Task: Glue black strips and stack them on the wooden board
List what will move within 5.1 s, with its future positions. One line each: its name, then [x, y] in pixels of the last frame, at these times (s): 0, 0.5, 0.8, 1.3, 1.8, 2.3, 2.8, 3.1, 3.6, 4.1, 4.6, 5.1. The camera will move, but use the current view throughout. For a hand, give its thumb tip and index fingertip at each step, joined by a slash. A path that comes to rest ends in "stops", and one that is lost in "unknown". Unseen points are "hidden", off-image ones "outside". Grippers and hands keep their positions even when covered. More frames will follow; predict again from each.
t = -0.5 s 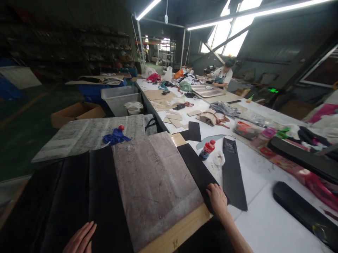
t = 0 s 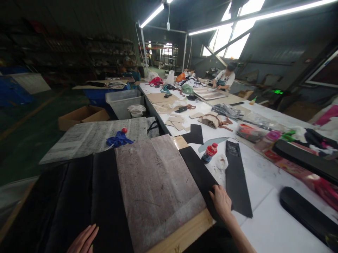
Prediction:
right hand: [210, 190]/[211, 190] [197, 187]/[199, 186] [198, 186]/[199, 189] [198, 186]/[201, 188] [200, 187]/[202, 188] [200, 189]/[201, 193] [201, 188]/[202, 189] [200, 189]/[201, 189] [201, 188]/[201, 189] [203, 187]/[204, 191] [202, 185]/[204, 180] [204, 179]/[211, 177]

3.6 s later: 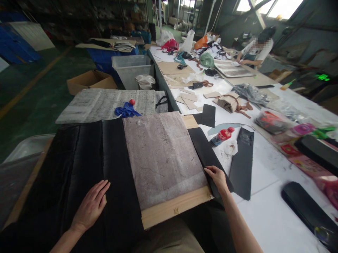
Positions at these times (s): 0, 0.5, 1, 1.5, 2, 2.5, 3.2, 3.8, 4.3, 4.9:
right hand: [205, 168]/[205, 169] [208, 168]/[207, 171] [207, 166]/[209, 162] [210, 161]/[216, 160] [209, 161]/[213, 160] [209, 161]/[213, 161] [210, 159]/[210, 161] [212, 162]/[216, 161] [212, 162]/[218, 162] [211, 162]/[219, 163]

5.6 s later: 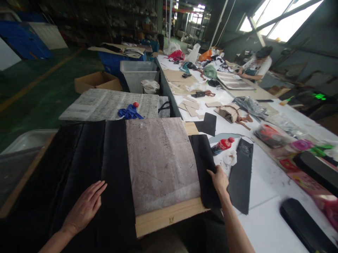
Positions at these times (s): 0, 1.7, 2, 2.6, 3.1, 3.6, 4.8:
black rectangular strip: [206, 169] [132, 188] [115, 214] [99, 203] [99, 203] [100, 203] [114, 187]
right hand: [211, 169]/[215, 168] [151, 172]/[155, 170] [127, 215]/[127, 210] [123, 186]/[130, 192] [123, 188]/[130, 192] [124, 188]/[130, 192] [131, 194]/[133, 186]

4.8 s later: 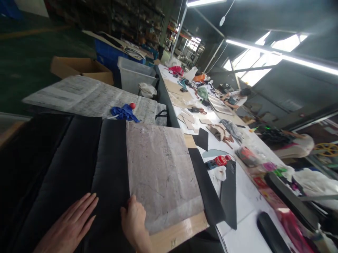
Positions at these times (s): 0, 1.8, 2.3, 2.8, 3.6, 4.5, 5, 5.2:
plastic glue bottle with red label: [218, 162] hidden [155, 149] [160, 149] [143, 154] stops
left hand: [94, 218]/[100, 197] [105, 220]/[97, 195] [104, 219]/[97, 195] stops

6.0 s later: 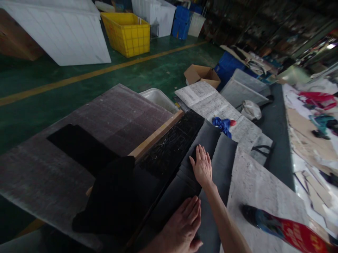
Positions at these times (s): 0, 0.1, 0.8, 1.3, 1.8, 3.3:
plastic glue bottle with red label: [285, 231] [285, 231] [285, 231] [285, 231] [302, 242] [227, 179]
right hand: [191, 157]/[196, 146] [191, 155]/[197, 145] [189, 150]/[195, 141] [229, 188]/[230, 177] [278, 230]/[278, 224] [206, 171]/[213, 162]

